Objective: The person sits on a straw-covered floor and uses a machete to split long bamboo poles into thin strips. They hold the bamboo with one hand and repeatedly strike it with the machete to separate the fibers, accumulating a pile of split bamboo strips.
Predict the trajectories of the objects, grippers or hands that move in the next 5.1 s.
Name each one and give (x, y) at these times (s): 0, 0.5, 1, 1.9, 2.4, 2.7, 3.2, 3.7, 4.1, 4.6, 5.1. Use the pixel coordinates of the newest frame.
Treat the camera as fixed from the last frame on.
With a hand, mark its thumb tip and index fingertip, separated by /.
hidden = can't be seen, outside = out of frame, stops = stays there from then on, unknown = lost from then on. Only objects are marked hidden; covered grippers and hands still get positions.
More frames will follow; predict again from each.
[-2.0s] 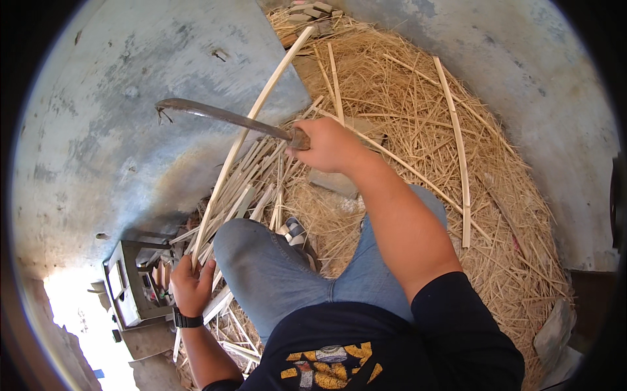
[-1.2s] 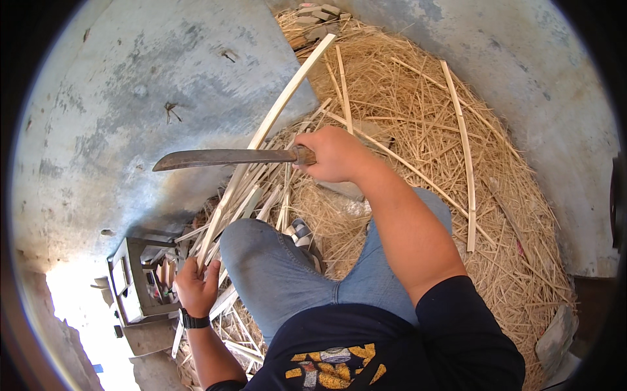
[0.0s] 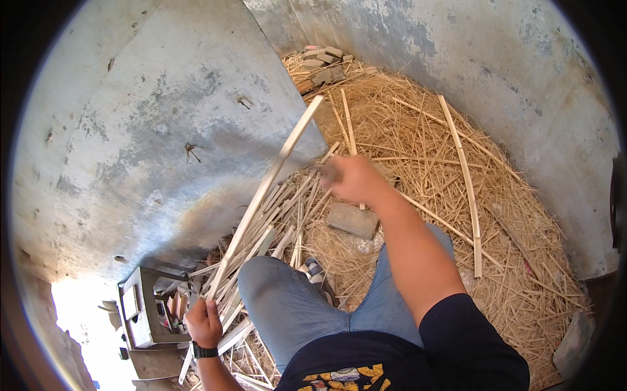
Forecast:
machete with wooden handle: (284, 156) (309, 121) (253, 219) (251, 183) (246, 215) (246, 215) (242, 209) (251, 191) (266, 178) (256, 194) (250, 204)
long pale bamboo strip: (250, 213) (253, 231) (257, 213) (249, 194) (258, 198) (259, 198) (259, 196) (258, 195) (268, 206) (256, 201) (262, 196)
left hand: (212, 300)/(210, 313) (211, 315)/(210, 326) (220, 285)/(214, 299) (230, 264)/(226, 279) (232, 269)/(232, 277) (230, 268)/(228, 278) (231, 265)/(225, 280) (232, 262)/(225, 275) (233, 263)/(223, 272) (226, 265)/(224, 265) (225, 267)/(223, 264)
right hand: (323, 187)/(327, 177) (338, 167)/(346, 158) (308, 214)/(312, 204) (307, 204)/(309, 195) (310, 208)/(312, 199) (311, 212)/(306, 198) (310, 212)/(309, 203) (307, 211)/(310, 203) (317, 204)/(319, 193) stops

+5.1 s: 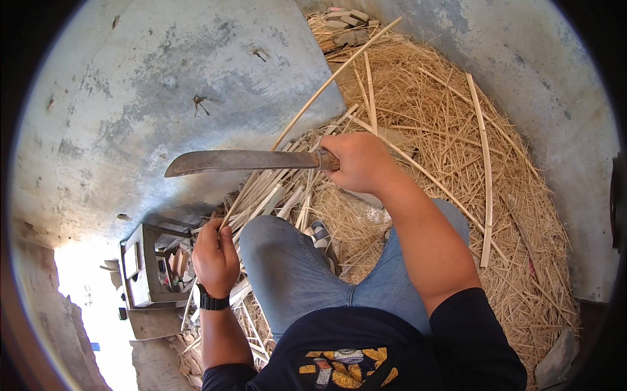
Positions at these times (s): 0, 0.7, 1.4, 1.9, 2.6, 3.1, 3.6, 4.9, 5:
machete with wooden handle: (257, 159) (261, 143) (261, 129) (257, 148) (281, 111) (253, 186) (258, 169) (260, 161) (257, 162)
long pale bamboo strip: (270, 152) (269, 153) (273, 153) (270, 155) (268, 160) (276, 175) (271, 163) (270, 151) (269, 150)
left hand: (225, 228)/(223, 224) (224, 225)/(221, 220) (222, 230)/(225, 227) (223, 229)/(225, 228) (222, 234)/(224, 235) (229, 237)/(229, 239) (226, 239)/(230, 245) (250, 246)/(233, 246) (251, 244)/(233, 246)
right hand: (330, 168)/(332, 156) (326, 164)/(328, 152) (325, 163)/(327, 150) (319, 170)/(324, 158) (324, 158)/(329, 148) (312, 188)/(314, 168) (322, 179)/(328, 165) (329, 175)/(328, 162) (327, 175)/(326, 163)

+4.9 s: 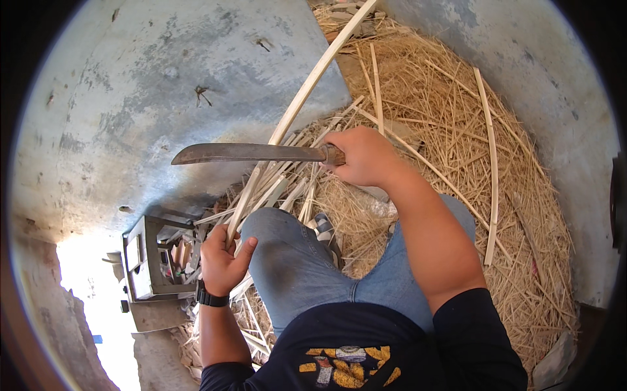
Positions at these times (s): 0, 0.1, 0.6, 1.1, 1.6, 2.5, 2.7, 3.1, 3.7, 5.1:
machete with wooden handle: (263, 152) (260, 153) (254, 139) (248, 165) (250, 166) (267, 121) (263, 150) (261, 163) (285, 131) (261, 170)
long pale bamboo strip: (273, 142) (272, 141) (264, 139) (267, 147) (272, 150) (273, 134) (283, 142) (275, 152) (272, 156) (278, 155)
left hand: (252, 239)/(235, 239) (253, 237)/(235, 239) (253, 234)/(234, 240) (250, 231)/(232, 237) (253, 229)/(235, 238) (237, 208)/(231, 215) (239, 213)/(231, 221) (235, 218)/(230, 219) (234, 219)/(229, 214) (230, 233)/(236, 238)
right hand: (334, 167)/(333, 154) (332, 167)/(331, 155) (323, 168)/(325, 157) (325, 175)/(320, 163) (326, 176)/(322, 164) (333, 156)/(335, 145) (335, 158)/(335, 144) (333, 167)/(336, 155) (340, 156)/(344, 145) (327, 166)/(330, 149)

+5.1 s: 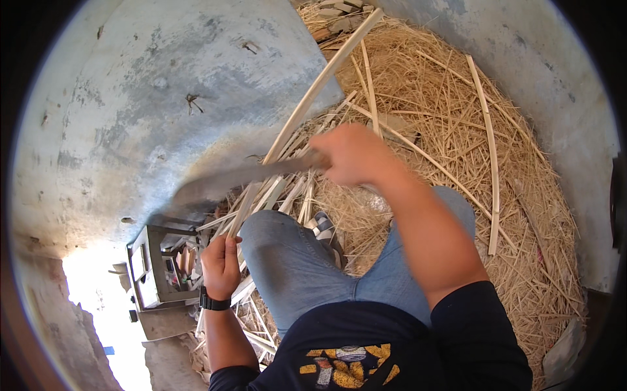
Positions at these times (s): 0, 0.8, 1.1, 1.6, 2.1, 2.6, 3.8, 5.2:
machete with wooden handle: (255, 173) (254, 174) (297, 75) (292, 72) (280, 101) (324, 69) (458, 79) (437, 87)
long pale bamboo strip: (271, 156) (271, 144) (278, 145) (261, 132) (267, 128) (294, 135) (252, 143) (213, 152)
left hand: (228, 237)/(234, 242) (226, 255)/(238, 269) (228, 259)/(237, 273) (218, 258)/(230, 271) (226, 230)/(236, 244) (254, 201)/(262, 215) (127, 256)/(130, 239) (116, 222)/(118, 215)
right hand: (321, 164)/(323, 148) (324, 162)/(325, 150) (340, 127)/(347, 119) (342, 123)/(348, 113) (333, 138)/(341, 130) (315, 134)/(319, 136) (440, 63)/(431, 64) (421, 72)/(414, 78)

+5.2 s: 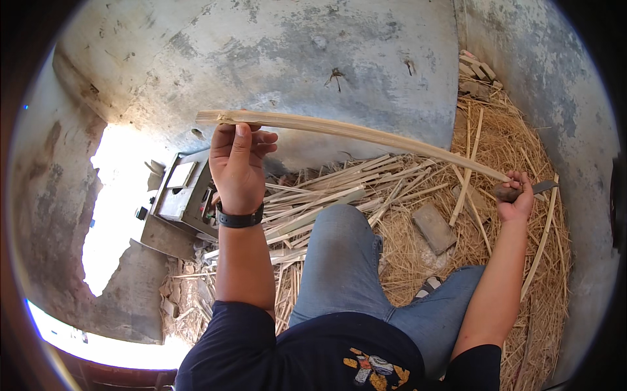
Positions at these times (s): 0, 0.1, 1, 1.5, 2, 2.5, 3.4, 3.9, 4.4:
machete with wooden handle: (529, 191) (530, 189) (512, 179) (518, 184) (509, 185) (503, 186) (463, 156) (486, 180) (489, 180)
long pale bamboo strip: (362, 134) (362, 134) (362, 143) (256, 153) (165, 234) (211, 275) hidden hidden hidden
wide bamboo slat with green back: (306, 220) (306, 220) (306, 220) (306, 220) (306, 220) (306, 220) (306, 220) (306, 220) (301, 206)
left hand: (239, 127)/(244, 122) (238, 127)/(243, 122) (334, 138)/(340, 120) (191, 160)/(191, 151) (155, 207)/(152, 198) (215, 285)/(209, 275) (291, 260)/(286, 255) (315, 228)/(309, 217) (307, 226)/(301, 218)
right hand: (525, 172)/(518, 174) (522, 172)/(515, 174) (506, 162)/(496, 166) (511, 168)/(503, 172) (504, 168)/(497, 171) (495, 170)/(490, 176) (460, 165)/(465, 178) (486, 191)/(486, 207) (490, 190)/(487, 204)

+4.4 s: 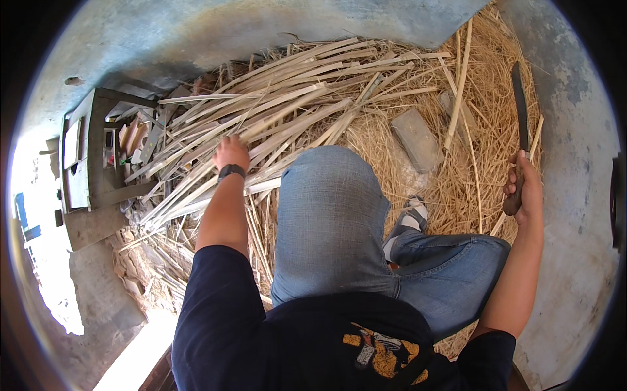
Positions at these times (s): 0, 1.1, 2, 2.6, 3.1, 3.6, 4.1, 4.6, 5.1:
machete with wooden handle: (522, 135) (554, 108) (572, 142) (563, 156) (553, 156) (547, 140) (549, 121) (462, 75) (399, 52)
wide bamboo slat with green back: (238, 142) (240, 94) (479, 99) (496, 89) (383, 16) (500, 137) (509, 68) (490, 59) (437, 47)
left hand: (243, 145)/(232, 136) (230, 122)/(219, 106) (454, 106)/(496, 61) unknown
right hand: (523, 150)/(512, 159) (529, 138)/(522, 134) (551, 160)/(539, 145) (555, 155)/(544, 147) (545, 150)/(534, 155) (532, 151)/(525, 146) (509, 182)/(501, 157) (414, 162)/(422, 147) (393, 149)/(402, 134)

